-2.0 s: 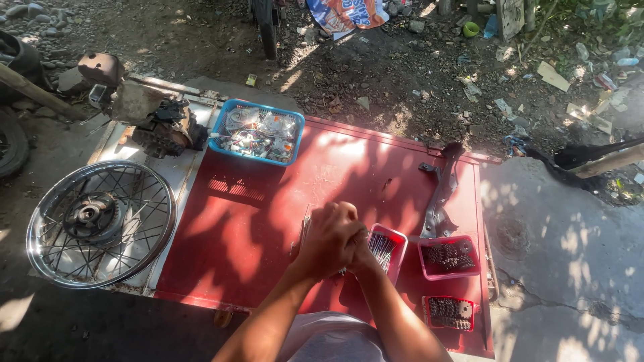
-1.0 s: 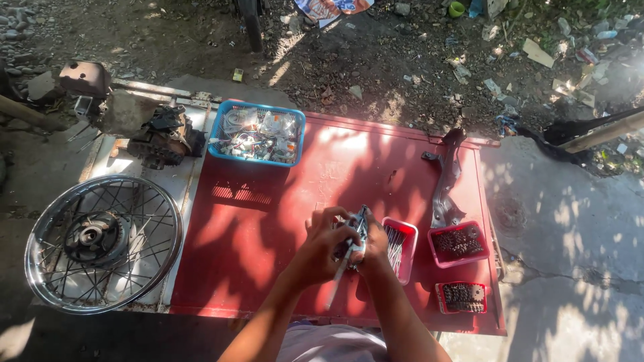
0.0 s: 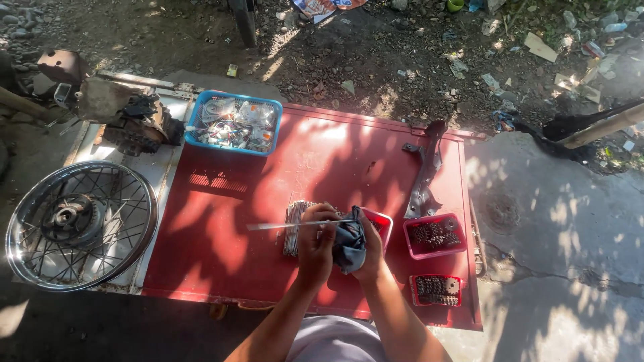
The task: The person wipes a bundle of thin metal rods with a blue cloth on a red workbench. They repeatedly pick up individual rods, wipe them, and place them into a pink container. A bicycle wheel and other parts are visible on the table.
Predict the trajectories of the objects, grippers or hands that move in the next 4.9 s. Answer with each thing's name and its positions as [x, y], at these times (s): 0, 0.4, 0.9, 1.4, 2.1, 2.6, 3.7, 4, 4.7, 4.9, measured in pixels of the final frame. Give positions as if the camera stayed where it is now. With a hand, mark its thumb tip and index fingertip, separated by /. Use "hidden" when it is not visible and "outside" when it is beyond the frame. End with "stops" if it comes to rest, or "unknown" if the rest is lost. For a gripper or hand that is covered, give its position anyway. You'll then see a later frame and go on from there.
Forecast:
blue cloth: [349, 242] [351, 252] [355, 248] [344, 230] [337, 228] [324, 229] [318, 229] [309, 229] [334, 217] [310, 229]
thin metal rod (spoke): [300, 224] [353, 214] [350, 220] [300, 239] [317, 206] hidden [279, 183] [283, 194] [293, 222] [296, 183]
left hand: [336, 225]/[344, 224] [369, 237]/[364, 220] [348, 215]/[350, 218] [337, 224]/[334, 224] [319, 208]/[326, 210] [331, 224]/[333, 219] [307, 194]/[317, 198] [312, 193]/[319, 195] [325, 213]/[328, 208] [301, 185]/[318, 192]
right hand: [360, 210]/[350, 227] [360, 233]/[345, 241] [371, 222]/[359, 230] [353, 201]/[338, 218] [355, 202]/[337, 213] [328, 204]/[316, 206] [331, 196]/[317, 216] [306, 214]/[309, 227] [350, 191]/[340, 207] [329, 199]/[313, 210]

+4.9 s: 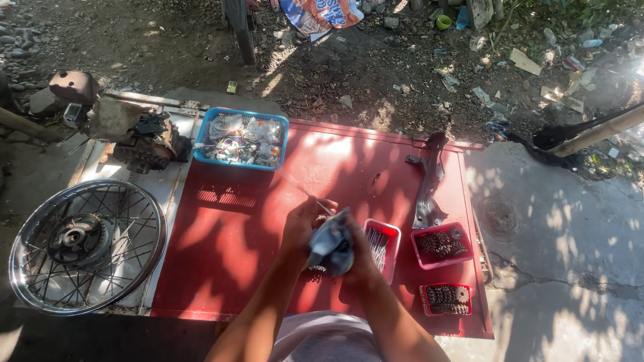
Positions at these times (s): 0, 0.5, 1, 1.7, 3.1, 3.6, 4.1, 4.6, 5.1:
blue cloth: [332, 244] [352, 210] [368, 204] [351, 209] [383, 196] [387, 198] [375, 200] [360, 207] [370, 206]
thin metal rod (spoke): [314, 198] [347, 203] [380, 209] [371, 199] [368, 222] [380, 220] [389, 195] [380, 190] [384, 201]
left hand: [317, 200]/[334, 206] [321, 205]/[326, 230] [349, 228]/[344, 245] [352, 224]/[349, 248] [349, 244]/[343, 251] [367, 234]/[351, 247] [369, 226]/[369, 224] [370, 221]/[376, 210] [370, 232]/[350, 252]
right hand: [350, 214]/[334, 225] [376, 199]/[358, 203] [391, 200]/[378, 202] [369, 209]/[366, 204] [400, 190]/[391, 184] [403, 196]/[395, 189] [390, 199]/[384, 198] [358, 220]/[365, 204] [387, 194]/[378, 198]

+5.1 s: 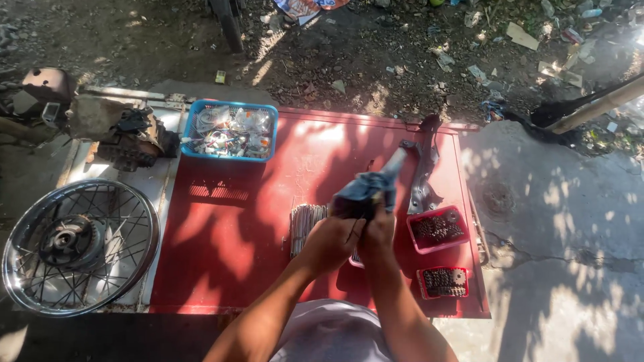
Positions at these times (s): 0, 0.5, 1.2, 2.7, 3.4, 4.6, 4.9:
blue cloth: [364, 195] [358, 191] [362, 193] [405, 189] [346, 195] [365, 197] [363, 199]
thin metal rod (spoke): [377, 189] [367, 195] [365, 178] [386, 220] [368, 189] [379, 203] [373, 206]
left hand: [364, 222]/[344, 242] [355, 215]/[341, 238] [342, 208]/[336, 233] [365, 238]/[347, 257] [362, 208]/[350, 238] [358, 224]/[344, 251] [354, 225]/[351, 244]
right hand: [381, 182]/[372, 186] [379, 183]/[373, 174] [366, 199]/[365, 195] [415, 185]/[410, 187] [365, 202]/[359, 197] [385, 194]/[373, 195] [362, 211]/[378, 197]

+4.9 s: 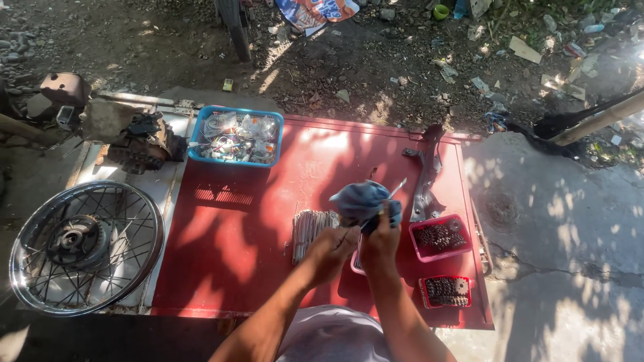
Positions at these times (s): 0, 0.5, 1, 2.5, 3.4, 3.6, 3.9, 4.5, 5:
blue cloth: [364, 204] [383, 204] [379, 199] [331, 217] [335, 216] [330, 221] [351, 243] [399, 230] [413, 218]
thin metal rod (spoke): [374, 211] [373, 230] [370, 229] [297, 222] [318, 236] [320, 238] [334, 240] [377, 236] [379, 219]
left hand: [355, 229]/[352, 248] [358, 238]/[345, 270] [356, 239]/[341, 269] [255, 218]/[266, 238] [299, 248]/[301, 249] [304, 245]/[304, 252] [312, 234]/[313, 239] [366, 237]/[352, 258] [361, 230]/[349, 237]
right hand: [363, 216]/[379, 202] [391, 213]/[391, 204] [390, 197]/[386, 196] [344, 216]/[344, 219] [341, 220]/[343, 222] [343, 224]/[342, 235] [344, 236]/[349, 251] [399, 218]/[399, 235] [420, 228]/[452, 203]

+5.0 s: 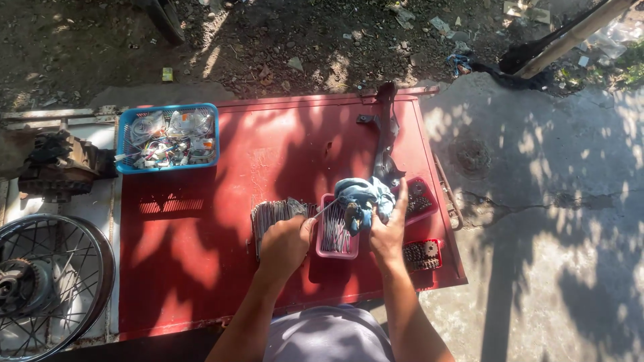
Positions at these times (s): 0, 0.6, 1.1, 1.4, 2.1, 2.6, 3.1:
blue cloth: [364, 200] [375, 207] [348, 220] [336, 235] [333, 279] [351, 293] [347, 285]
thin metal rod (spoke): [329, 206] [337, 208] [340, 209] [341, 195] [349, 221] [352, 256] [340, 269]
left hand: [311, 221]/[303, 229] [320, 212]/[317, 225] [325, 216]/[323, 227] [328, 207]/[326, 219] [341, 236]/[341, 234] [346, 267]/[349, 265] [340, 281]/[337, 280]
right hand: [373, 210]/[402, 179] [384, 211]/[382, 193] [350, 209]/[349, 222] [329, 222]/[331, 239] [332, 260]/[334, 252] [345, 273]/[345, 275] [342, 273]/[345, 273]

